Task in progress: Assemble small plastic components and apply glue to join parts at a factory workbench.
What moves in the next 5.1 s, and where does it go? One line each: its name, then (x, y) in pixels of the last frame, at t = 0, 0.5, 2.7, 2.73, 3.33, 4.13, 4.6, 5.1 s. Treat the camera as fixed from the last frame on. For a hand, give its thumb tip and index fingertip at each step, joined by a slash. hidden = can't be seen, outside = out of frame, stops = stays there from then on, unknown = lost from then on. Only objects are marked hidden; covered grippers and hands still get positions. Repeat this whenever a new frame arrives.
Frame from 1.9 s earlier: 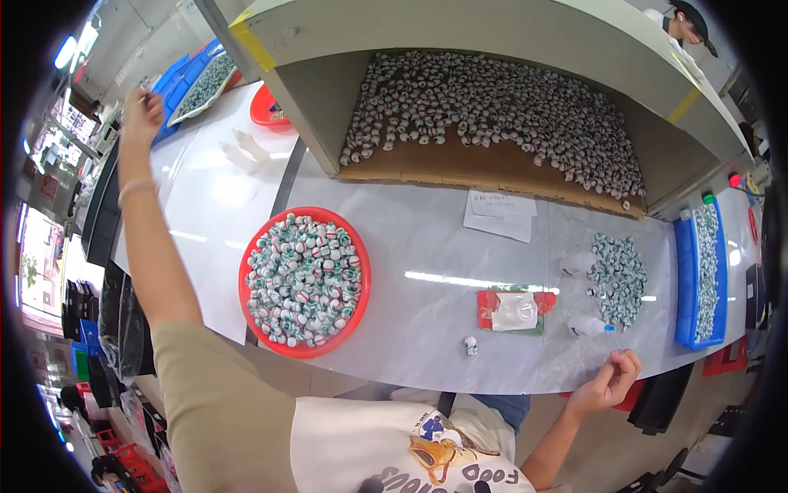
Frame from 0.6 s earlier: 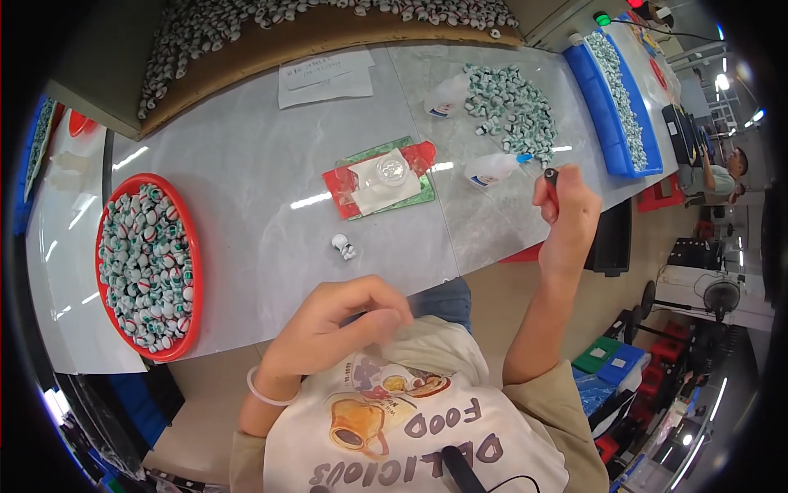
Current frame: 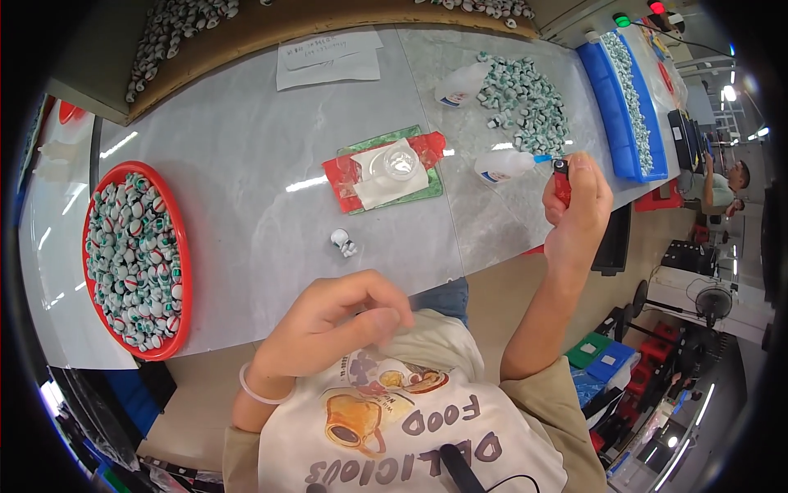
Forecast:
red lighter: (561, 185) hidden (587, 203) (587, 208) (398, 295) (267, 237) (277, 237) (275, 230)
white plastic glue bottle: (504, 165) (504, 165) (504, 165) (504, 165) (504, 165) (502, 170) (533, 173) (533, 178)
blue glue needle tip: (543, 158) (543, 158) (543, 158) (543, 158) (543, 158) (516, 127) (521, 133) (466, 182)
left hand: (390, 315)/(401, 320) (391, 319)/(404, 319) (397, 315)/(408, 319) (397, 314)/(408, 319) (396, 309)/(394, 266) (275, 242)/(257, 219) (285, 238)/(272, 215) (284, 233)/(266, 211)

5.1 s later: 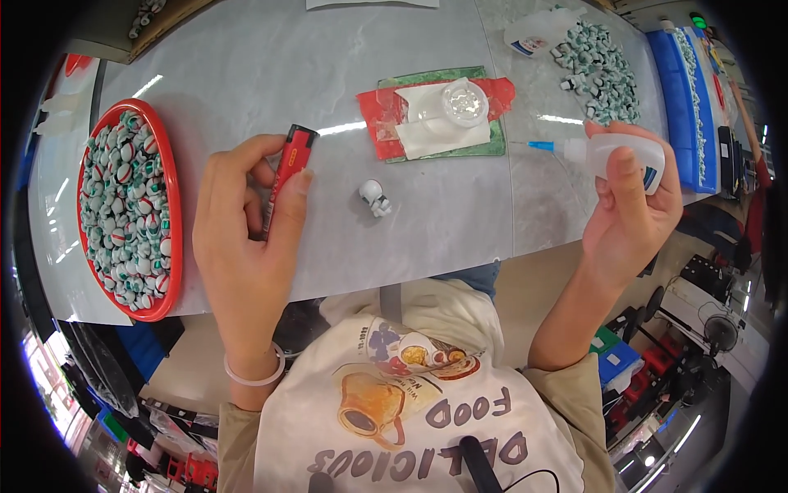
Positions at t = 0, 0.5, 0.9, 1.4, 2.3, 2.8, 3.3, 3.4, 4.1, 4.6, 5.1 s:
red lighter: (288, 175) (290, 175) (291, 175) (292, 178) (278, 190) stops
white plastic glue bottle: (619, 159) (605, 154) (602, 153) (603, 168) (536, 232) (532, 227) (562, 225) (561, 226) (538, 223) (556, 287) (558, 298)
blue glue needle tip: (542, 145) (526, 144) (525, 144) (542, 156) (504, 202) (497, 191) (478, 224) (464, 224) (419, 236) (434, 249) (443, 254)
small white plastic figurine: (374, 197) (374, 197) (374, 197) (374, 197) (374, 197) (378, 208) (391, 240) (388, 247) (373, 248) (391, 246) (399, 246)
right hand: (622, 144)/(624, 125) (588, 132)/(609, 118) (589, 130)/(608, 117) (614, 166)/(604, 144) (550, 240)/(540, 184) (541, 226)/(537, 181) (546, 271)/(573, 188) (550, 292)/(578, 187) (584, 313)/(569, 169) (541, 399)/(595, 242) (572, 399)/(621, 259)

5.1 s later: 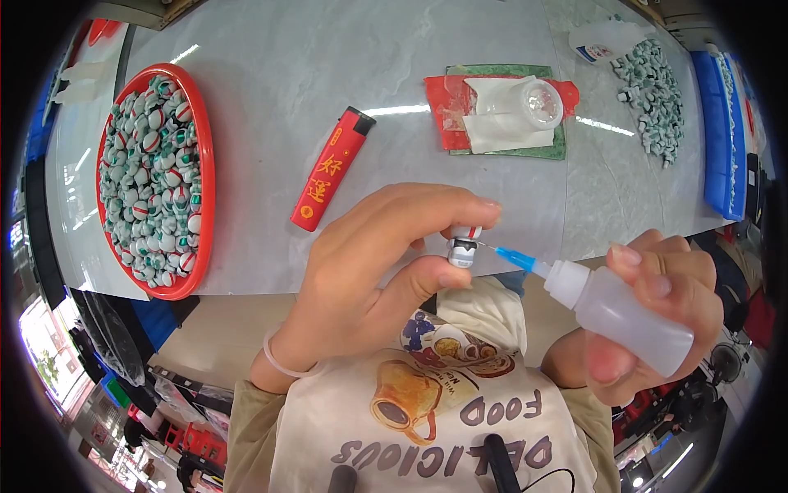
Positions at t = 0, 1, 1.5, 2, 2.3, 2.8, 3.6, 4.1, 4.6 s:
white plastic glue bottle: (623, 316) (500, 232) (485, 255) (546, 291) (554, 288) (556, 301) (561, 316) (559, 322) (557, 353)
blue glue needle tip: (516, 259) (502, 250) (553, 272) (592, 283) (612, 288) (609, 294) (612, 305) (618, 318) (631, 361)
small white plastic figurine: (463, 244) hidden hidden (464, 206) stops
left hand: (479, 289)/(464, 205) (466, 255)/(472, 204) (470, 262)/(490, 226) (496, 292)/(521, 268) (504, 287)/(529, 264) (516, 297)/(534, 278) (521, 303)/(536, 290) (515, 319)/(538, 291) (547, 384)/(547, 349)
right hand: (612, 413)/(674, 283) (508, 275)/(539, 204) (648, 266)/(707, 229) (610, 313)/(633, 282) (618, 298)/(637, 283) (608, 303)/(623, 289) (608, 317)/(623, 302) (614, 337)/(640, 311) (636, 362)/(651, 354)

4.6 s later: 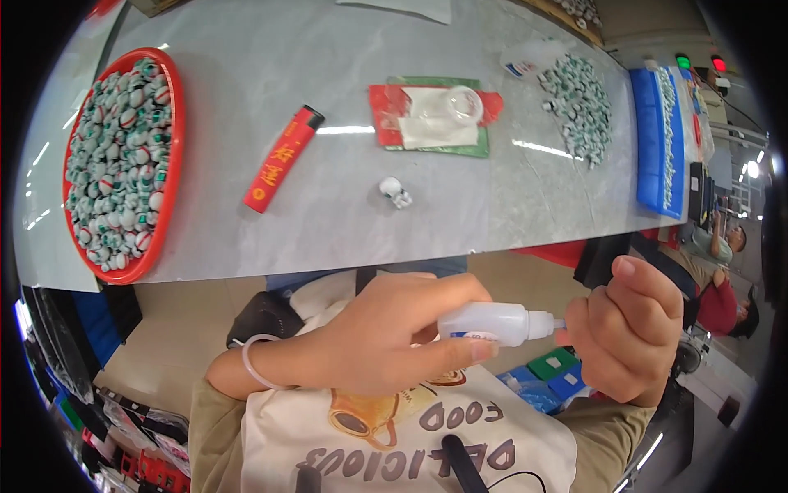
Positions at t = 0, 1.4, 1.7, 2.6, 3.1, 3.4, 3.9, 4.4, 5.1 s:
white plastic glue bottle: (489, 324) (474, 286) (470, 283) (467, 276) (469, 273) (465, 267) (406, 233) (340, 193) (341, 194)
blue glue needle tip: (565, 324) (556, 274) (555, 271) (554, 266) (561, 263) (570, 258) (545, 140) hidden hidden
left hand: (484, 354)/(479, 323) (474, 320)/(468, 281) (474, 319)/(466, 272) (471, 311)/(465, 266) (474, 307)/(470, 263) (470, 301)/(465, 260) (415, 274)/(417, 220) (362, 214)/(349, 181) (364, 213)/(350, 181)
right hand: (572, 328)/(584, 315) (564, 275)/(578, 260) (561, 269)/(578, 259) (563, 268)/(578, 253) (570, 272)/(587, 253) (571, 267)/(586, 241) (545, 157)/(554, 139) unknown

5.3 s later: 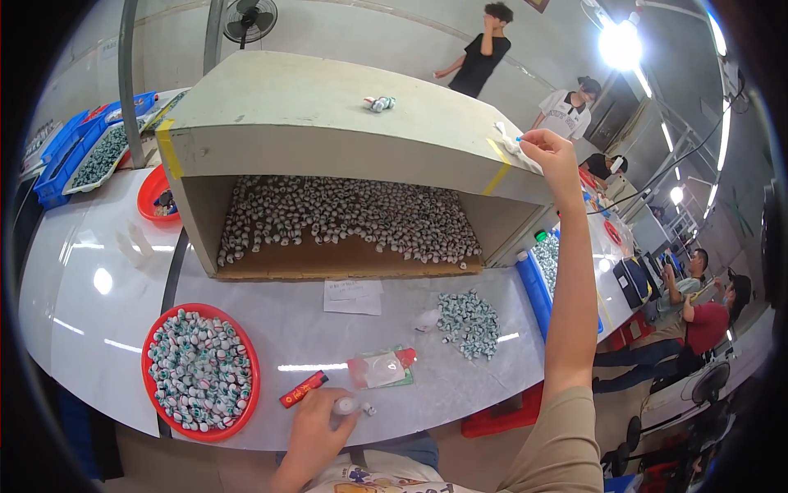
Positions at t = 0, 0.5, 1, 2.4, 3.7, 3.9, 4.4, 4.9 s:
left hand: (357, 416)/(348, 401) (356, 416)/(349, 400) (358, 414)/(348, 401) (160, 160)/(168, 159) (158, 174)/(157, 174) (159, 186)/(156, 190) (169, 182)/(170, 182) (173, 185)/(170, 189)
right hand: (526, 144)/(525, 143) (524, 147)/(520, 145) (530, 147)/(529, 135) (595, 282)/(594, 275) (544, 351)/(539, 355) (536, 348)/(532, 354) (529, 351)/(523, 356) (526, 352)/(524, 354)

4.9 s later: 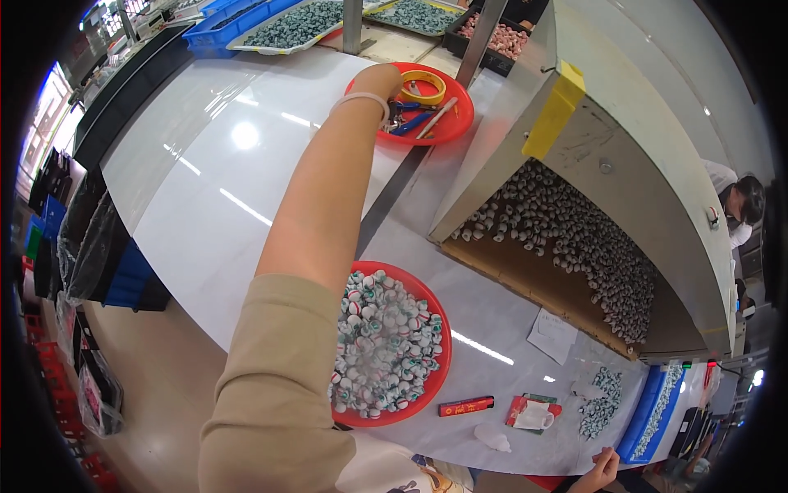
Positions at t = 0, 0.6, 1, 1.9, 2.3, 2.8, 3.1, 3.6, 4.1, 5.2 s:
left hand: (392, 92)/(386, 93) (396, 102)/(389, 103) (402, 88)/(395, 86) (442, 127)/(444, 123) (445, 130)/(449, 120) (439, 132)/(441, 122) (385, 76)/(385, 74) (402, 108)/(389, 95) (413, 106)/(396, 98) (414, 105)/(401, 105)

